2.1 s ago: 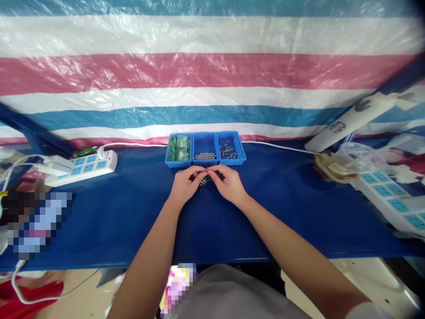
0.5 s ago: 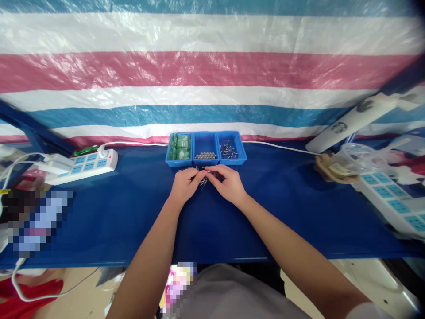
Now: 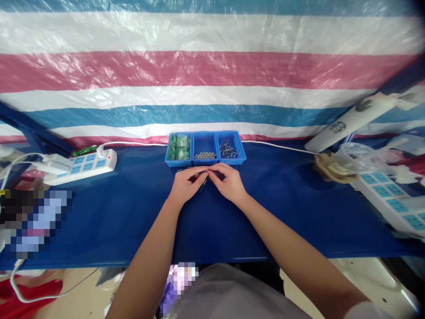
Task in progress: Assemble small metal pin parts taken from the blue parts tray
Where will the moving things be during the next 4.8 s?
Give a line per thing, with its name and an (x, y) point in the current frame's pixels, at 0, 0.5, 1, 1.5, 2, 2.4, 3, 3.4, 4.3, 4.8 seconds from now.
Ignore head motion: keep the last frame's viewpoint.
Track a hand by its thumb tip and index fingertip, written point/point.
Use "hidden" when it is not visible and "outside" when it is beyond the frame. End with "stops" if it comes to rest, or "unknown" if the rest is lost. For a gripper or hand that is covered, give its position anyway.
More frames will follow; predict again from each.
small metal pin: (207, 171) (206, 170) (205, 171) (206, 170) (206, 170) (205, 171) (211, 167) (229, 155) hidden hidden
left hand: (206, 174)/(209, 169) (205, 174)/(206, 171) (202, 171)/(203, 174) (202, 171)/(203, 174) (202, 170)/(203, 175) (200, 168)/(201, 174) (200, 169)/(200, 176) (199, 167)/(199, 177) (197, 167)/(198, 177) (208, 177)/(208, 172)
right hand: (209, 172)/(205, 171) (208, 172)/(204, 169) (209, 172)/(207, 173) (208, 169)/(207, 179) (208, 170)/(209, 180) (206, 174)/(206, 175) (212, 163)/(212, 176) (229, 151)/(224, 163) (216, 179)/(210, 175) (216, 171)/(212, 170)

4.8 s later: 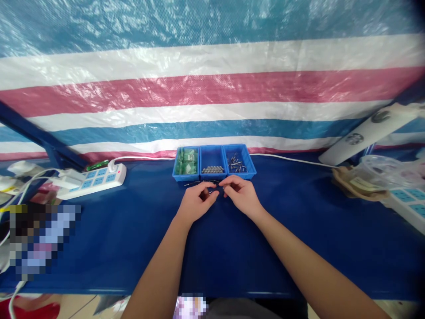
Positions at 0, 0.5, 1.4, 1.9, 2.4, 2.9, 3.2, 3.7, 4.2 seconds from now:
left hand: (217, 193)/(216, 188) (215, 192)/(215, 190) (210, 187)/(211, 186) stops

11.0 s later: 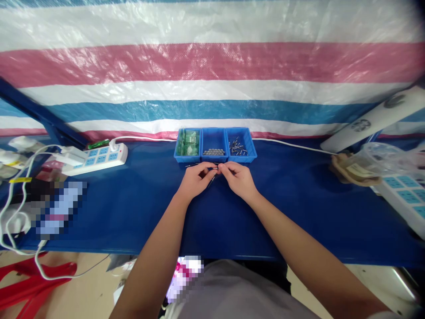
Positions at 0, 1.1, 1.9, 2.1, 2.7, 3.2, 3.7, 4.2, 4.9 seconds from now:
small metal pin: (218, 167) (217, 166) (214, 164) (215, 164) (217, 165) (219, 166) (234, 153) hidden hidden
small metal pin: hidden hidden hidden hidden hidden hidden hidden (229, 163) (239, 149)
left hand: (216, 171)/(216, 168) (215, 170)/(216, 168) (209, 165)/(211, 168) stops
right hand: (220, 165)/(217, 173) (219, 166)/(217, 172) (219, 167)/(216, 165) (219, 166)/(217, 165) (219, 166)/(216, 169) (220, 162)/(217, 171) (237, 153)/(233, 153) (231, 167)/(228, 164) (243, 152)/(241, 149)

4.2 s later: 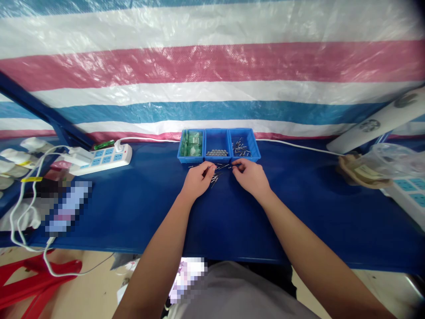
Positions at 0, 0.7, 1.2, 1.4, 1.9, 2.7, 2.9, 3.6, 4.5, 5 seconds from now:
small metal pin: (232, 164) (242, 150) hidden hidden hidden hidden hidden hidden hidden hidden
right hand: (234, 167)/(231, 165) (246, 153)/(244, 150) (229, 168)/(225, 164) (229, 169)/(225, 165) (227, 168)/(225, 168) (223, 169)/(221, 168) (223, 169)/(221, 169) (224, 165)/(224, 173) (222, 167)/(220, 170) (222, 169)/(219, 166)

